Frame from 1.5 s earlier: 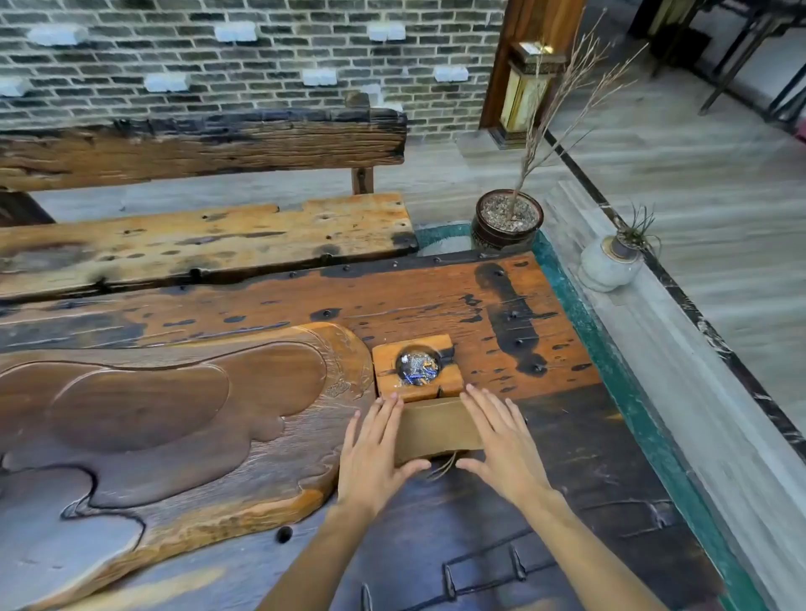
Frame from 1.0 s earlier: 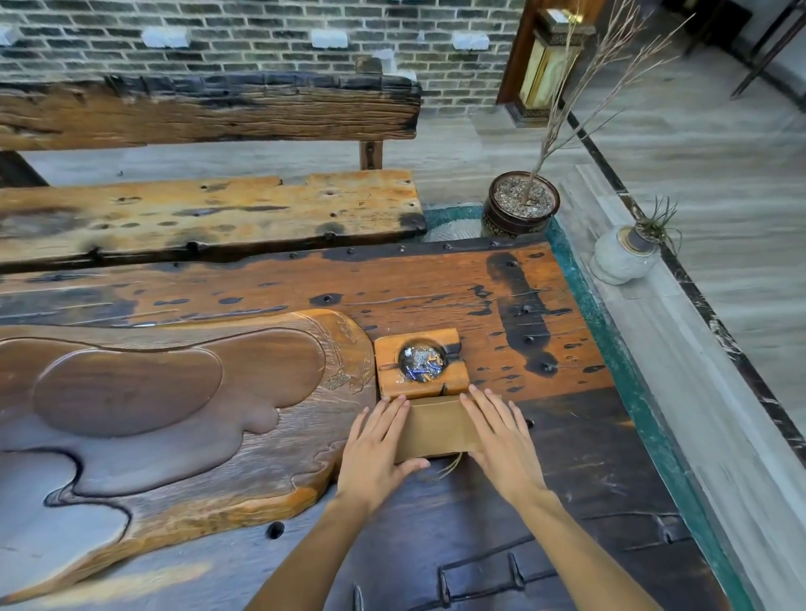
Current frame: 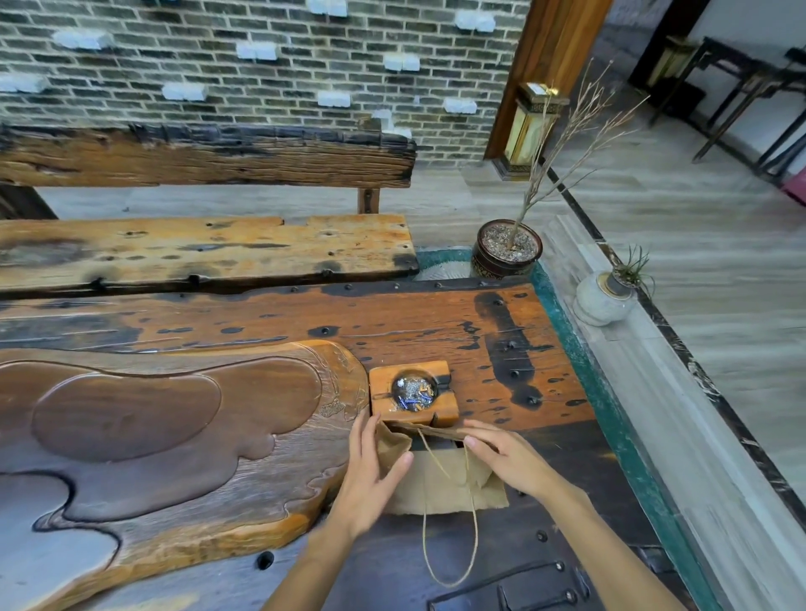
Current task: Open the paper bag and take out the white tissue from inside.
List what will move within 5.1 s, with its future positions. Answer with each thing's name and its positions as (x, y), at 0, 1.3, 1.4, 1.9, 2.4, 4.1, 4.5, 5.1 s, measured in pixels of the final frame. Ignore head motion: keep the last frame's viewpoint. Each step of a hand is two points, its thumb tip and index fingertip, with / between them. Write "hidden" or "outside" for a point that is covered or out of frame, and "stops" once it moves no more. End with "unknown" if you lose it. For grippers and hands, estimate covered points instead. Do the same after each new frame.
brown paper bag: (438, 469) (440, 529) (437, 536) (441, 540) (444, 524) (445, 544) stops
white tissue: hidden (418, 552) (418, 552) (418, 552) (418, 552) (406, 529) (411, 538) outside
left hand: (413, 452)/(381, 409) (372, 487)/(379, 505) (371, 488)/(373, 509) (366, 488)/(372, 518) (354, 489)/(362, 504) (371, 501)/(370, 533) (369, 502)/(377, 525) (413, 536)/(399, 451)
right hand: (468, 439)/(456, 429) (475, 583)/(453, 577) (445, 558)/(418, 540) (425, 546)/(424, 482) (457, 563)/(441, 487) (453, 538)/(448, 518) (447, 527)/(447, 518) (473, 534)/(462, 527)

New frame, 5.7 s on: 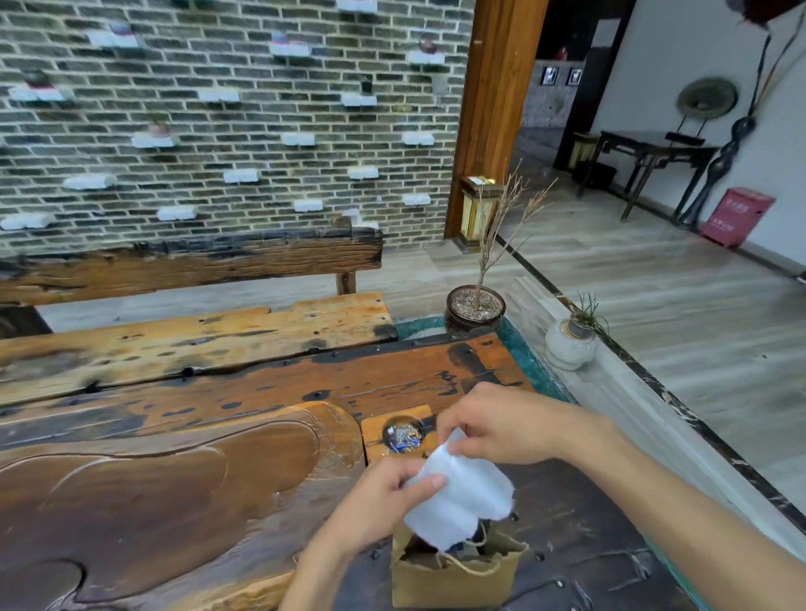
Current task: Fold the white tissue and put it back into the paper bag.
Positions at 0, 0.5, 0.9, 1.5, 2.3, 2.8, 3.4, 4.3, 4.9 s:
white tissue: (458, 495) (442, 464) (457, 494) (457, 501) (469, 500) (457, 488) (474, 493) (469, 467) (479, 452)
left hand: (450, 473)/(457, 487) (411, 421)/(433, 426) (438, 450)/(444, 437) (421, 444)/(438, 441) (398, 456)/(425, 468) (399, 429)/(417, 407) (459, 426)/(460, 443) (460, 379)/(453, 382) (449, 406)/(464, 428)
right hand: (449, 443)/(440, 448) (482, 428)/(452, 458) (460, 456)/(456, 431) (491, 443)/(479, 444) (512, 454)/(496, 462) (488, 439)/(476, 447) (479, 426)/(477, 440) (487, 429)/(490, 474) (503, 398)/(477, 422)

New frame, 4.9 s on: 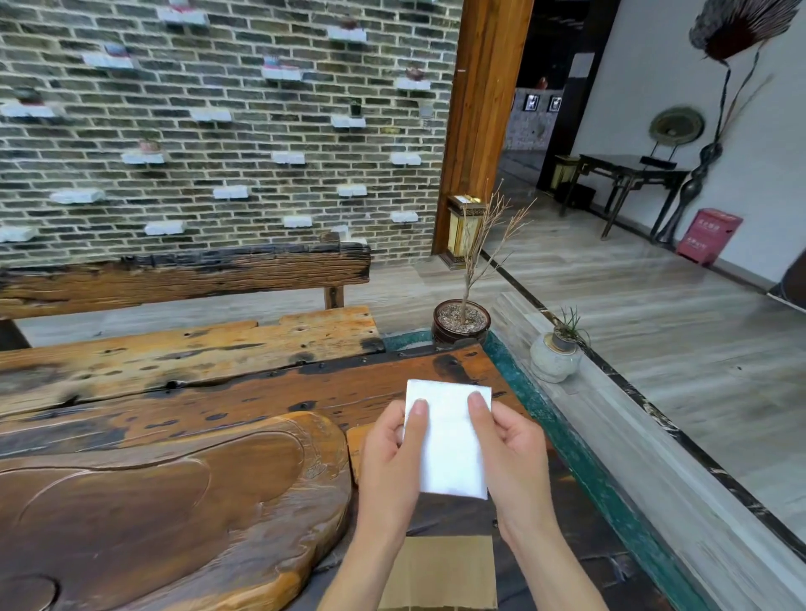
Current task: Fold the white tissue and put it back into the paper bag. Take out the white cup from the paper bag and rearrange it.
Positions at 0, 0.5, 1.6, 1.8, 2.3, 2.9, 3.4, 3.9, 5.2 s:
brown paper bag: (438, 574) (438, 574) (439, 571) (439, 570) (438, 578) (446, 587) (446, 600) (443, 581) (435, 599)
white tissue: (448, 438) (453, 457) (504, 557) (508, 565) (526, 566) (435, 572) (437, 559) (453, 576) (407, 595)
left hand: (425, 402)/(439, 423) (436, 417)/(435, 443) outside/(407, 534) (395, 610)/(406, 544) (406, 546)/(406, 544) (408, 524)/(403, 555) (412, 521)/(394, 509) (362, 568)/(354, 507) (356, 563)/(368, 517)
right hand: (474, 394)/(452, 418) (452, 429)/(429, 422) (513, 528)/(482, 524) (515, 535)/(484, 535) (531, 539)/(506, 533) (434, 567)/(421, 565) (432, 530)/(432, 526) (434, 552)/(438, 564) (410, 587)/(408, 596)

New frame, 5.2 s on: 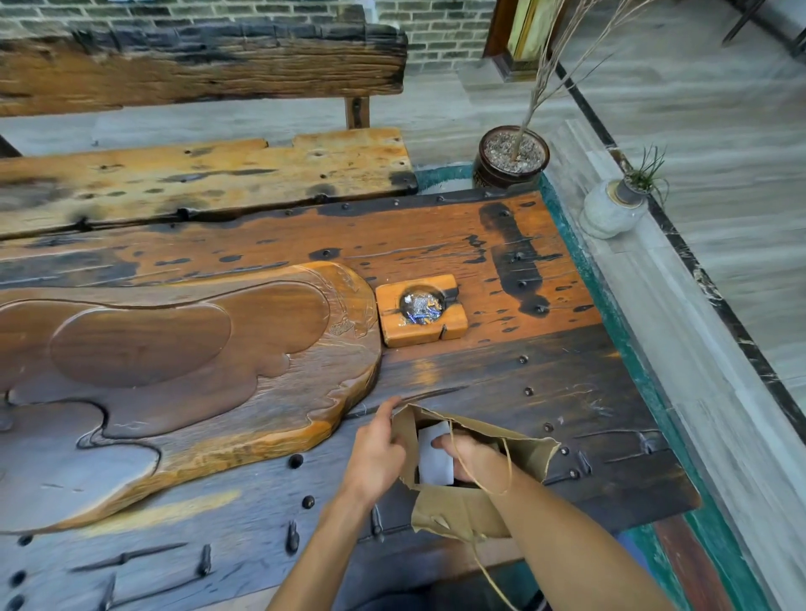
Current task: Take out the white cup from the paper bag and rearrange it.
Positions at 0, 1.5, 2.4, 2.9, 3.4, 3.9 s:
brown paper bag: (469, 475) (482, 476) (487, 456) (491, 463) stops
white and blue paper cup: hidden (476, 468) (486, 461) (468, 446) (489, 449) (494, 450)
left hand: (390, 441)/(403, 396) (396, 439)/(401, 406) (407, 426)/(410, 395) (405, 428)/(411, 397) (408, 428)/(413, 396) (413, 433)/(426, 404)
right hand: (439, 449)/(435, 452) (478, 476)/(482, 462) (493, 453)/(471, 438) (488, 458)/(472, 435) (499, 450)/(500, 439) (484, 442)/(498, 428)

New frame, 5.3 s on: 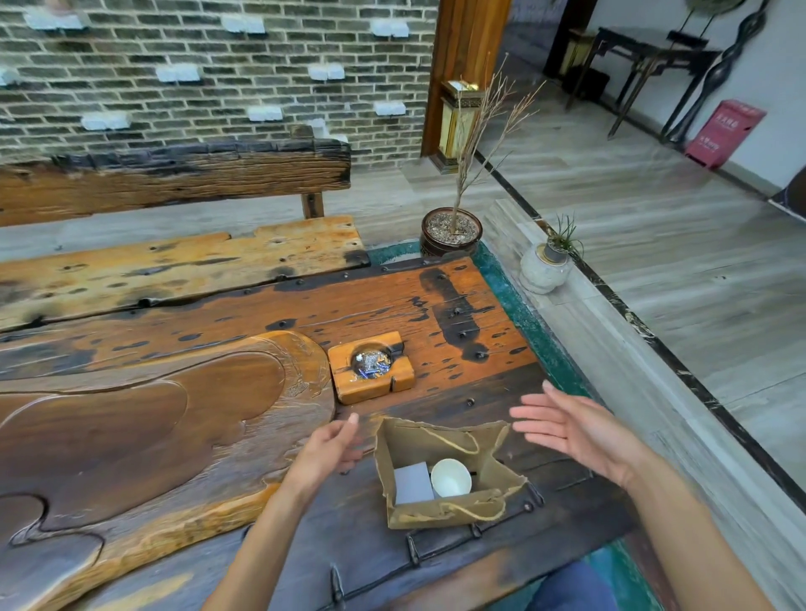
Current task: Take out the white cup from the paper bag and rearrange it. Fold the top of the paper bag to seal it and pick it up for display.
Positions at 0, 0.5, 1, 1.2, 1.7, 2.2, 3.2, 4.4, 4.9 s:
brown paper bag: (445, 476) (442, 488) (432, 506) (432, 504) (422, 498) (419, 495) (418, 491) (416, 366) (417, 178)
left hand: (357, 417)/(363, 428) (365, 420)/(386, 447) (381, 486)/(383, 475) (382, 499)/(380, 476) (399, 487)/(405, 474) (409, 470)/(412, 472) (392, 484)/(399, 481) (349, 339)/(358, 337) (303, 107)/(304, 107)
right hand: (542, 389)/(520, 401) (505, 418)/(488, 449) (479, 485)/(474, 464) (485, 498)/(476, 468) (440, 480)/(436, 464) (429, 471)/(424, 480) (453, 477)/(456, 479) (486, 329)/(484, 331) (544, 115)/(532, 94)

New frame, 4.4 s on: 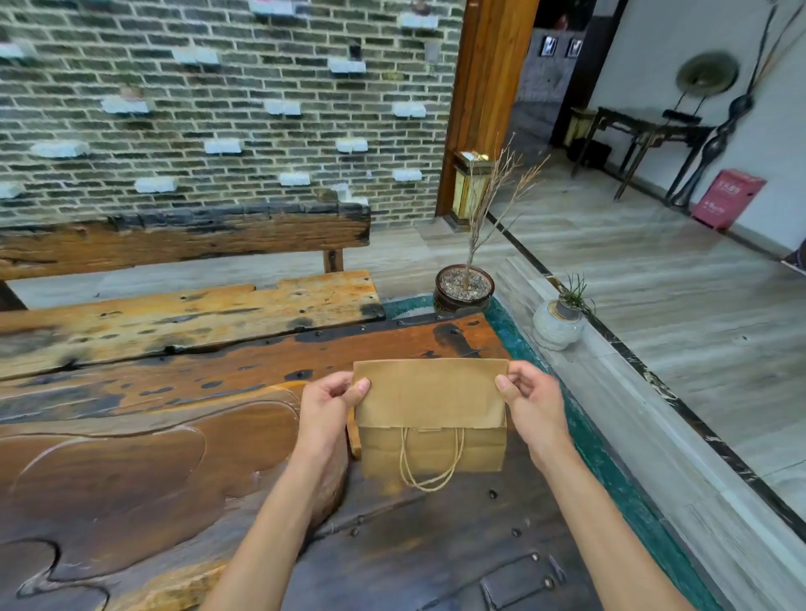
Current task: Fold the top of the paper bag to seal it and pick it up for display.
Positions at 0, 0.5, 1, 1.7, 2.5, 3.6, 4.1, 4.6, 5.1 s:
brown paper bag: (431, 416) (436, 259) (449, 133) (301, 121) hidden hidden hidden hidden outside
left hand: (368, 388)/(376, 387) (344, 195)/(344, 193) (316, 26)/(327, 14) (77, 0)/outside unknown
right hand: (498, 382)/(496, 384) (542, 202)/(531, 186) (609, 41)/outside outside unknown

